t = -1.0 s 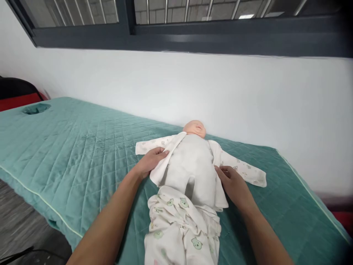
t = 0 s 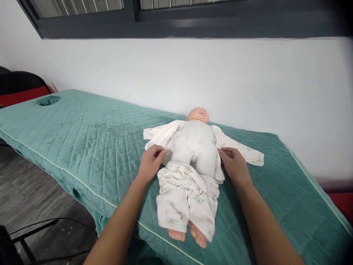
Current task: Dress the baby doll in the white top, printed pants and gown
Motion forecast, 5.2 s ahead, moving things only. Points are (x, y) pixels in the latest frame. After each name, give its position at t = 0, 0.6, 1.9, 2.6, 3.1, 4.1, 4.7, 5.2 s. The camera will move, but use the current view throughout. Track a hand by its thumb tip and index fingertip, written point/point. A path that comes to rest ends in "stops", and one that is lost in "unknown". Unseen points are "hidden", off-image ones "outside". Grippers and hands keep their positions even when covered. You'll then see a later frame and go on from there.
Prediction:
printed baby pants: (188, 197) (187, 200) (187, 201) (182, 196) (181, 197) (183, 194) (184, 190) (187, 190)
white baby top: (220, 144) (220, 146) (230, 149) (243, 157) stops
left hand: (163, 149)/(163, 151) (169, 177)/(171, 177) (172, 182)/(174, 179) (169, 165)/(167, 163) (172, 174)/(168, 165) (172, 171)/(173, 168) (171, 159)/(170, 157) (173, 159)/(169, 163)
right hand: (217, 149)/(220, 150) (216, 149)/(217, 151) (227, 156)/(226, 157) (190, 183)/(190, 183) (193, 182)/(190, 181) (201, 167)/(200, 174) (213, 159)/(211, 166) (209, 155)/(210, 162)

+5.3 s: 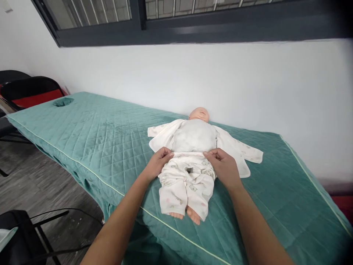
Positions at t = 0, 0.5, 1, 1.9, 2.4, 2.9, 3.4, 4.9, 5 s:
printed baby pants: (186, 183) (186, 184) (186, 184) (187, 181) (189, 181) (188, 183) (188, 176) (189, 181) (188, 181)
left hand: (175, 153)/(171, 157) (175, 154)/(172, 157) (173, 166)/(175, 158) (178, 156)/(180, 148) (177, 151)/(181, 149) (178, 155)/(178, 151) (183, 137)/(179, 139) (177, 142)/(178, 137) (180, 144)/(181, 140)
right hand: (205, 152)/(209, 159) (211, 164)/(211, 164) (211, 176)/(212, 175) (213, 164)/(212, 155) (215, 159)/(214, 156) (211, 161)/(212, 157) (210, 144)/(214, 148) (216, 155)/(213, 149) (215, 155)/(211, 148)

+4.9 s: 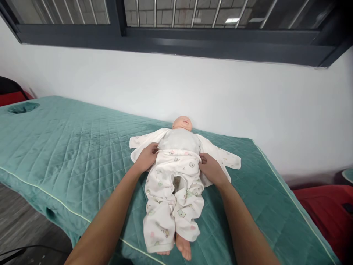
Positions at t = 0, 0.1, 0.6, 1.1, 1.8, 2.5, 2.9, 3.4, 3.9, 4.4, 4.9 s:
left hand: (161, 153)/(161, 147) (163, 154)/(164, 150) (162, 152)/(168, 150) (162, 155)/(166, 151) (160, 152)/(158, 146) (166, 154)/(168, 151) (168, 155)/(168, 152) (169, 150)/(167, 151) (168, 139)/(167, 141) (167, 142)/(165, 145) (163, 149)/(164, 150)
right hand: (199, 163)/(196, 157) (198, 163)/(194, 156) (197, 160)/(195, 151) (197, 159)/(193, 155) (201, 153)/(202, 152) (189, 157)/(192, 153) (189, 156)/(194, 158) (192, 151)/(197, 153) (192, 146)/(197, 149) (196, 148)/(198, 147) (196, 152)/(198, 152)

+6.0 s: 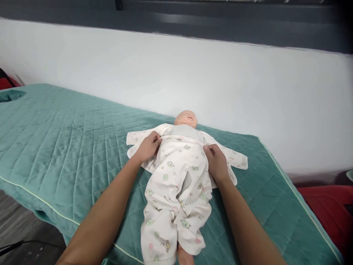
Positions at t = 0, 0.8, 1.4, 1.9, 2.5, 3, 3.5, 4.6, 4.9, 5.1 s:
left hand: (163, 139)/(160, 142) (161, 153)/(165, 152) (159, 149)/(159, 147) (159, 149)/(163, 148) (167, 150)/(175, 144) (173, 145)/(176, 141) unknown
right hand: (204, 146)/(206, 152) (202, 157)/(203, 155) (202, 156)/(204, 158) (202, 155)/(200, 154) (200, 153)/(196, 144) (199, 155)/(194, 143) (196, 157)/(192, 147) (196, 158)/(191, 150) (197, 154)/(193, 148) (196, 152)/(194, 147)

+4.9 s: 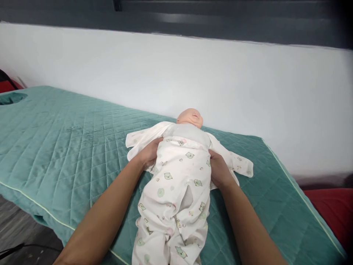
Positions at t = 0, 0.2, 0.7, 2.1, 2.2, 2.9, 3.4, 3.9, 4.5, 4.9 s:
printed baby pants: (175, 199) (176, 199) (176, 193) (178, 184) (178, 185) (177, 186) (177, 187) (175, 191) (173, 191) (173, 202)
baby doll: (187, 132) (187, 131) (186, 131) (186, 123) stops
left hand: (175, 142)/(178, 143) (174, 140)/(177, 142) (170, 144)/(172, 141) (180, 127)/(175, 130) (179, 128)/(176, 130) (173, 133)/(169, 136) (172, 128)/(172, 129) (144, 173)/(151, 163) outside/(145, 253) outside/(134, 260)
right hand: (198, 156)/(194, 150) (197, 155)/(194, 149) (203, 155)/(199, 150) (190, 130)/(195, 135) (189, 129)/(194, 134) (197, 138)/(197, 143) (197, 132)/(199, 137) (204, 186)/(202, 172) (160, 264)/(157, 262) outside

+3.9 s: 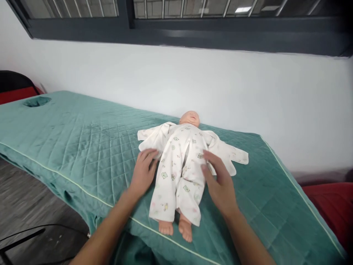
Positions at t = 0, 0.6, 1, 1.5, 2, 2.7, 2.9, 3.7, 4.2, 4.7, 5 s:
left hand: (155, 159)/(160, 152) (154, 217)/(160, 212) (146, 226)/(152, 214) (188, 218)/(189, 213) (181, 223)/(192, 224) (160, 230)/(164, 216) (161, 229)/(164, 228) (154, 229)/(156, 224) (154, 172)/(159, 165) (169, 168)/(172, 168) (176, 168)/(181, 161)
right hand: (204, 166)/(203, 156) (171, 219)/(168, 218) (191, 234)/(185, 223) (197, 219)/(191, 215) (209, 242)/(202, 233) (186, 250)/(184, 228) (174, 229)/(169, 218) (181, 233)/(176, 225) (197, 235)/(189, 230) (202, 178)/(194, 172) (202, 174)/(195, 171)

